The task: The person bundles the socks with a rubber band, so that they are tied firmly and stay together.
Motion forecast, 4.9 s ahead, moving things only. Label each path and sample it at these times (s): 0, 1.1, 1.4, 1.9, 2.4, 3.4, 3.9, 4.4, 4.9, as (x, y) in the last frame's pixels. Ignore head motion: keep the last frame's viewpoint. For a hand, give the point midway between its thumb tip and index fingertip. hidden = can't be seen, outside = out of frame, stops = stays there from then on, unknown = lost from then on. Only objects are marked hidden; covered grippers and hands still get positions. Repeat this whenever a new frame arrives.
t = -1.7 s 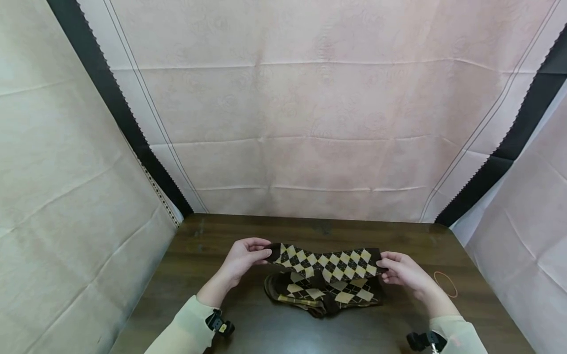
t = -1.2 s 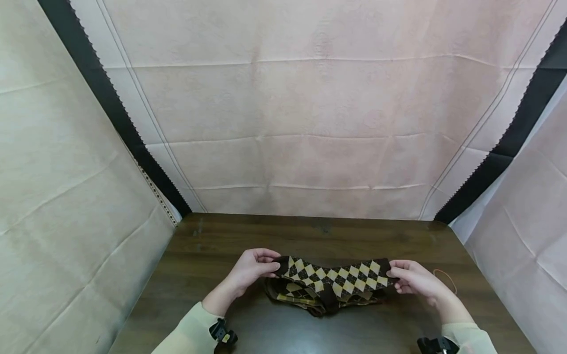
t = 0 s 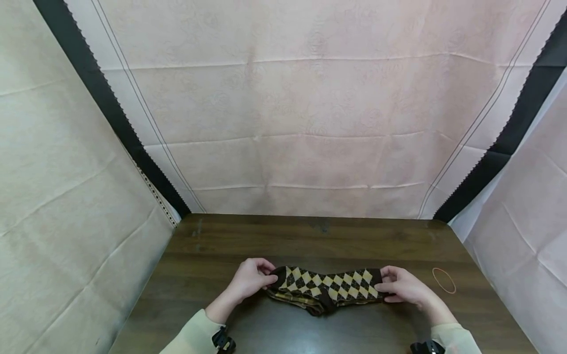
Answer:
brown and tan argyle sock: (326, 285) (321, 286) (315, 282) (303, 273) (303, 274) (307, 274) (300, 270) stops
stack of patterned socks: (321, 300) (318, 297) (313, 292) (302, 283) (301, 284) (304, 284) (302, 279) stops
left hand: (275, 275) (271, 274) (264, 268) (251, 261) (253, 261) (287, 250) (338, 286) (333, 289) (333, 289)
right hand: (375, 283) (368, 287) (361, 279) (350, 273) (352, 273) (358, 274) (358, 276) (352, 277) (348, 273)

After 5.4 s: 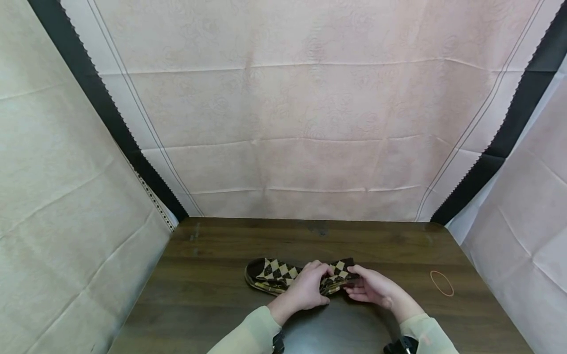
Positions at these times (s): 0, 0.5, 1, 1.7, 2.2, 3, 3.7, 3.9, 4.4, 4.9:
orange rubber band: (442, 283) (442, 283) (442, 283) (442, 283) (440, 281) (438, 278) (418, 269) (407, 267) (380, 277) (366, 281)
right hand: (344, 272) (344, 272) (347, 275) (382, 269) (415, 270) (434, 284) (418, 269) (407, 266) (385, 263) (367, 276)

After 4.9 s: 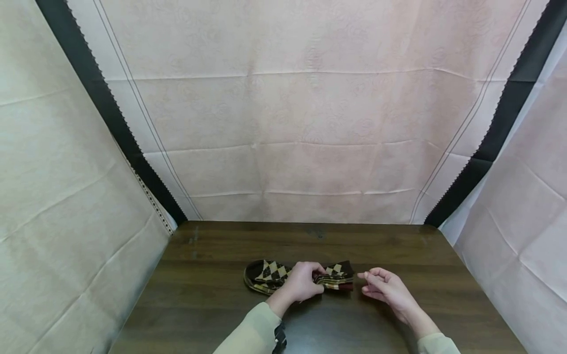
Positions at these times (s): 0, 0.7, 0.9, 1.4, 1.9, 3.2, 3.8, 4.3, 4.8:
brown and tan argyle sock: (289, 272) (287, 272) (287, 272) (287, 271) (289, 272) (272, 274) stops
orange rubber band: (362, 280) (351, 272) (342, 274) (335, 277) (332, 280) (315, 267) (320, 273) (324, 267) (322, 273)
left hand: (323, 282) (322, 282) (322, 283) (325, 277) (324, 282) (309, 254) (309, 253) (302, 248) (301, 247)
right hand: (363, 276) (343, 271) (335, 272) (329, 276) (328, 277) (316, 284) (318, 301) (325, 277) (329, 295)

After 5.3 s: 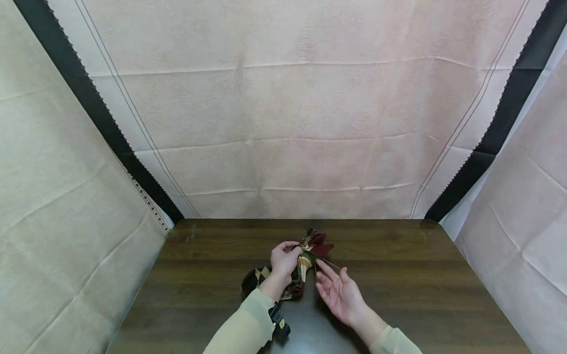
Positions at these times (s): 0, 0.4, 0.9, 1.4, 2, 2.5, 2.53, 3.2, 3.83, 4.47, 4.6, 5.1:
brown and tan argyle sock: (265, 273) (265, 274) (266, 276) (268, 276) (266, 278) (274, 277) (274, 277) (273, 275) (279, 277) stops
stack of patterned socks: (297, 273) (296, 274) (296, 278) (298, 279) (296, 286) (295, 289) (295, 289) (297, 291) stops
orange rubber band: (323, 263) (321, 263) (322, 263) (326, 261) (321, 270) (328, 277) (329, 276) (339, 273) (339, 272) (339, 270) (338, 269) (323, 279)
left hand: (299, 248) (299, 248) (303, 253) (305, 254) (310, 264) (319, 281) (320, 282) (325, 272) (333, 273) (332, 275) (330, 272) (320, 265)
right hand: (328, 263) (342, 263) (331, 256) (349, 253) (330, 258) (332, 266) (333, 266) (336, 276) stops

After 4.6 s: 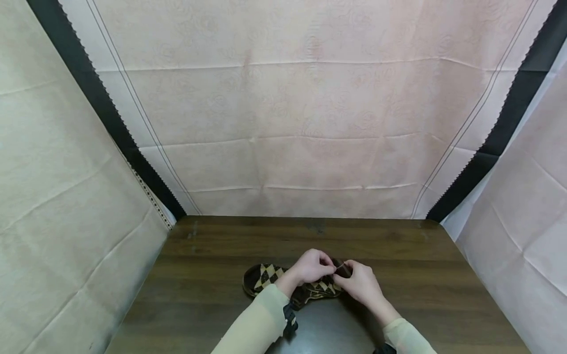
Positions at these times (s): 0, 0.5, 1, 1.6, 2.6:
orange rubber band: (340, 267) (326, 277) (321, 282) (312, 294) (310, 296)
left hand: (333, 271) (323, 263) (319, 275) (318, 272) (321, 276)
right hand: (336, 273) (334, 273) (337, 273) (336, 286) (333, 287)

